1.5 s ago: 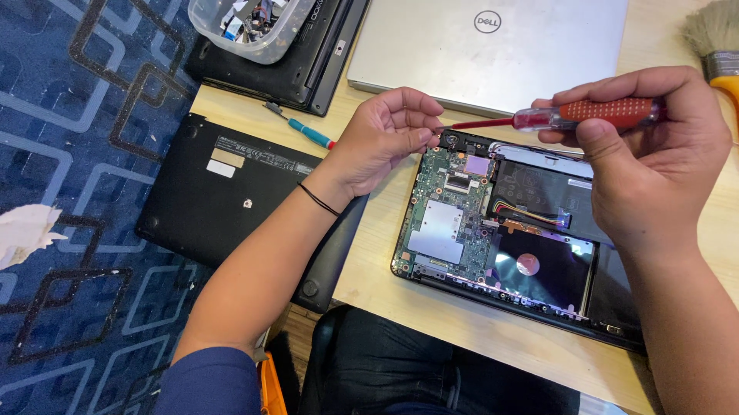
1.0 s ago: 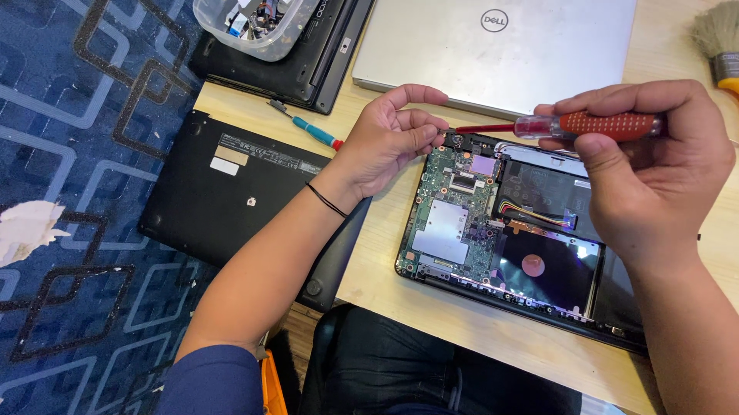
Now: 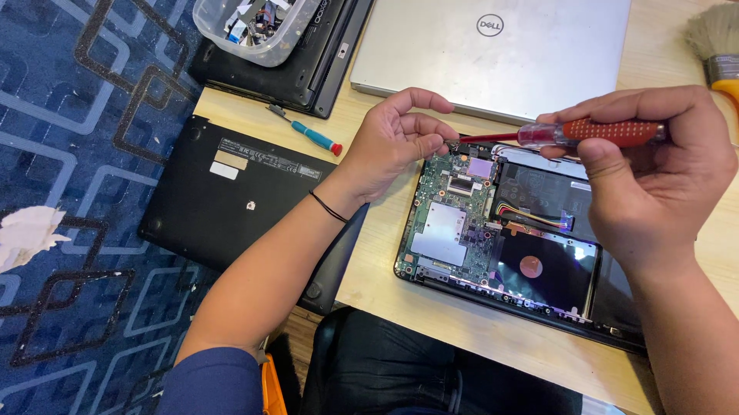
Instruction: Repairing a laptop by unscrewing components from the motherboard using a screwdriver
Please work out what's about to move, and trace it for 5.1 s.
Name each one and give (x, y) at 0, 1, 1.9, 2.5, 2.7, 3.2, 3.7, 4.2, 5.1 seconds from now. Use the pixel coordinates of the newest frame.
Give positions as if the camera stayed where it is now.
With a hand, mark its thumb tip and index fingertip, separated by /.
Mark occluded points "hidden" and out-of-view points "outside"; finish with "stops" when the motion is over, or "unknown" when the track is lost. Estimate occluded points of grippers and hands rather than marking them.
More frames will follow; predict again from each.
red-handled screwdriver: (559, 135) (517, 163) (506, 168) (493, 171) (484, 160) hidden hidden hidden (456, 168)
left hand: (444, 139)/(447, 111) (446, 160)/(452, 152) (446, 173)/(453, 165) (455, 172)/(467, 164) (465, 191)/(469, 158) (466, 198)/(458, 159) (462, 174)/(454, 136) (452, 177)/(460, 114) (454, 175)/(452, 113)
right hand: (587, 128)/(611, 114) (529, 157)/(553, 132) (518, 165)/(545, 136) (494, 169)/(512, 154) (476, 165)/(491, 151) (441, 165)/(459, 146) (449, 160)/(478, 125) (505, 184)/(455, 154) (498, 199)/(446, 155)

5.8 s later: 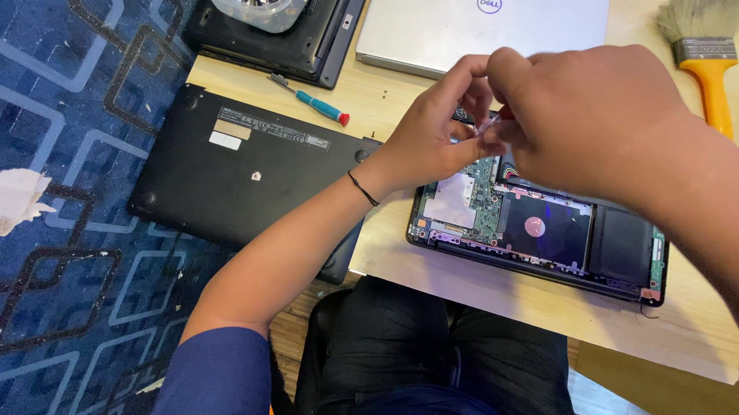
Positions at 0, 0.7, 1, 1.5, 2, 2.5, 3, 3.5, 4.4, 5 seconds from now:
left hand: (507, 147)/(503, 86) (495, 149)/(509, 75) (490, 135)/(494, 89) (490, 140)/(502, 78) (485, 137)/(479, 119) (473, 132)/(468, 128) (485, 132)/(483, 113) (490, 127)/(508, 111) (487, 124)/(496, 131) (489, 150)/(480, 141)
right hand: (512, 126)/(522, 92) (518, 144)/(495, 107) (519, 146)/(478, 122) (535, 145)/(479, 118) (513, 143)/(489, 117) (501, 141)/(479, 120) (491, 139)/(482, 122) (491, 117)/(510, 100) (493, 127)/(494, 120) (481, 115)/(514, 116)

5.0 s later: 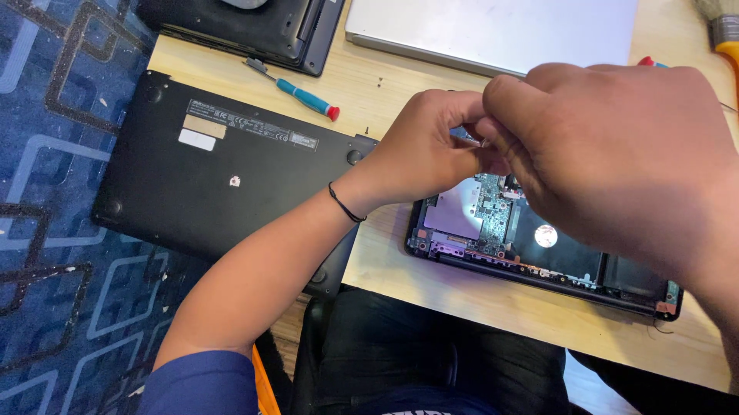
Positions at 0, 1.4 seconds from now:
left hand: (501, 162)/(493, 155) (491, 141)/(489, 148)
right hand: (495, 125)/(534, 124) (555, 140)/(470, 117)

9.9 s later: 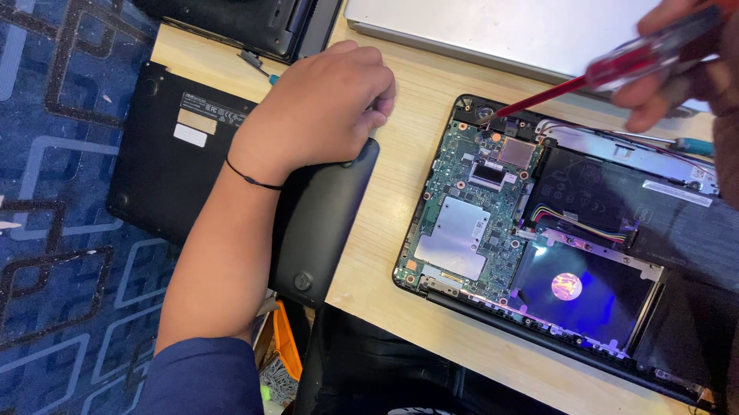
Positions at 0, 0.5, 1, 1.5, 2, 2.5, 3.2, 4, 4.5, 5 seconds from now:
red-handled screwdriver: (649, 55) (637, 58) (661, 52) (672, 34) (676, 35) (675, 33) (690, 29) (678, 32) (668, 33) (667, 36)
small black screw: (402, 111) (428, 112) (459, 113) (465, 120) (469, 127) stops
left hand: (364, 114)/(372, 116) (372, 117)/(377, 121) (454, 111)/(462, 103) (463, 121)/(468, 109) (466, 127)/(472, 121) (464, 125)/(465, 122) (462, 126)/(464, 124) (460, 130)/(457, 124) (463, 121)/(464, 119) (466, 125)/(465, 124)
right hand: outside/(651, 25) (707, 27)/(639, 24) (725, 35)/(680, 1) outside outside outside outside outside outside outside

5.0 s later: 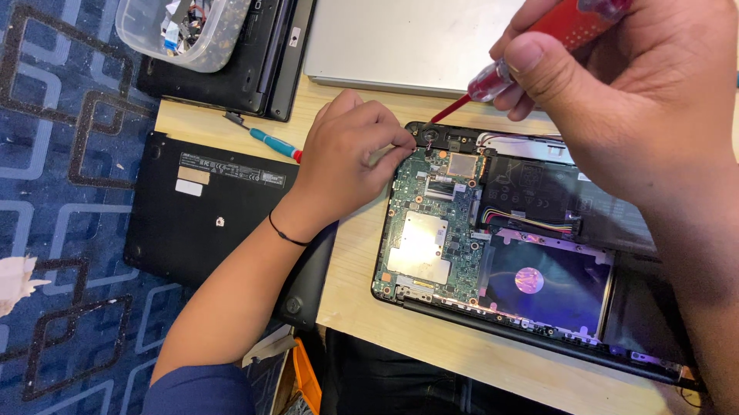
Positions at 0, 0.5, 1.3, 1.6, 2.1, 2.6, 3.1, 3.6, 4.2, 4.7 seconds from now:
red-handled screwdriver: (515, 63) (496, 80) (474, 97) (468, 102) (420, 111) (406, 117) (447, 103) (450, 102) (458, 76) (453, 73)
small black screw: (415, 149) (415, 147) (412, 148) (413, 148) hidden hidden hidden hidden (414, 111) (412, 106)
left hand: (413, 148)/(410, 148) (413, 149)/(413, 143) (410, 149)/(407, 146) (408, 148)/(406, 146) (410, 152)/(397, 111) (423, 152)/(406, 120) (413, 151)/(424, 140) (415, 137)/(416, 139) (412, 116)/(418, 118) (405, 111)/(417, 117)
right hand: (501, 37)/(515, 35) (486, 55)/(509, 39) (457, 86)/(484, 64) (444, 99)/(478, 68) (380, 121)/(436, 83) (408, 127)/(386, 99) (473, 101)/(452, 75) (475, 95)/(464, 70) (485, 52)/(483, 26) (487, 43)/(475, 18)

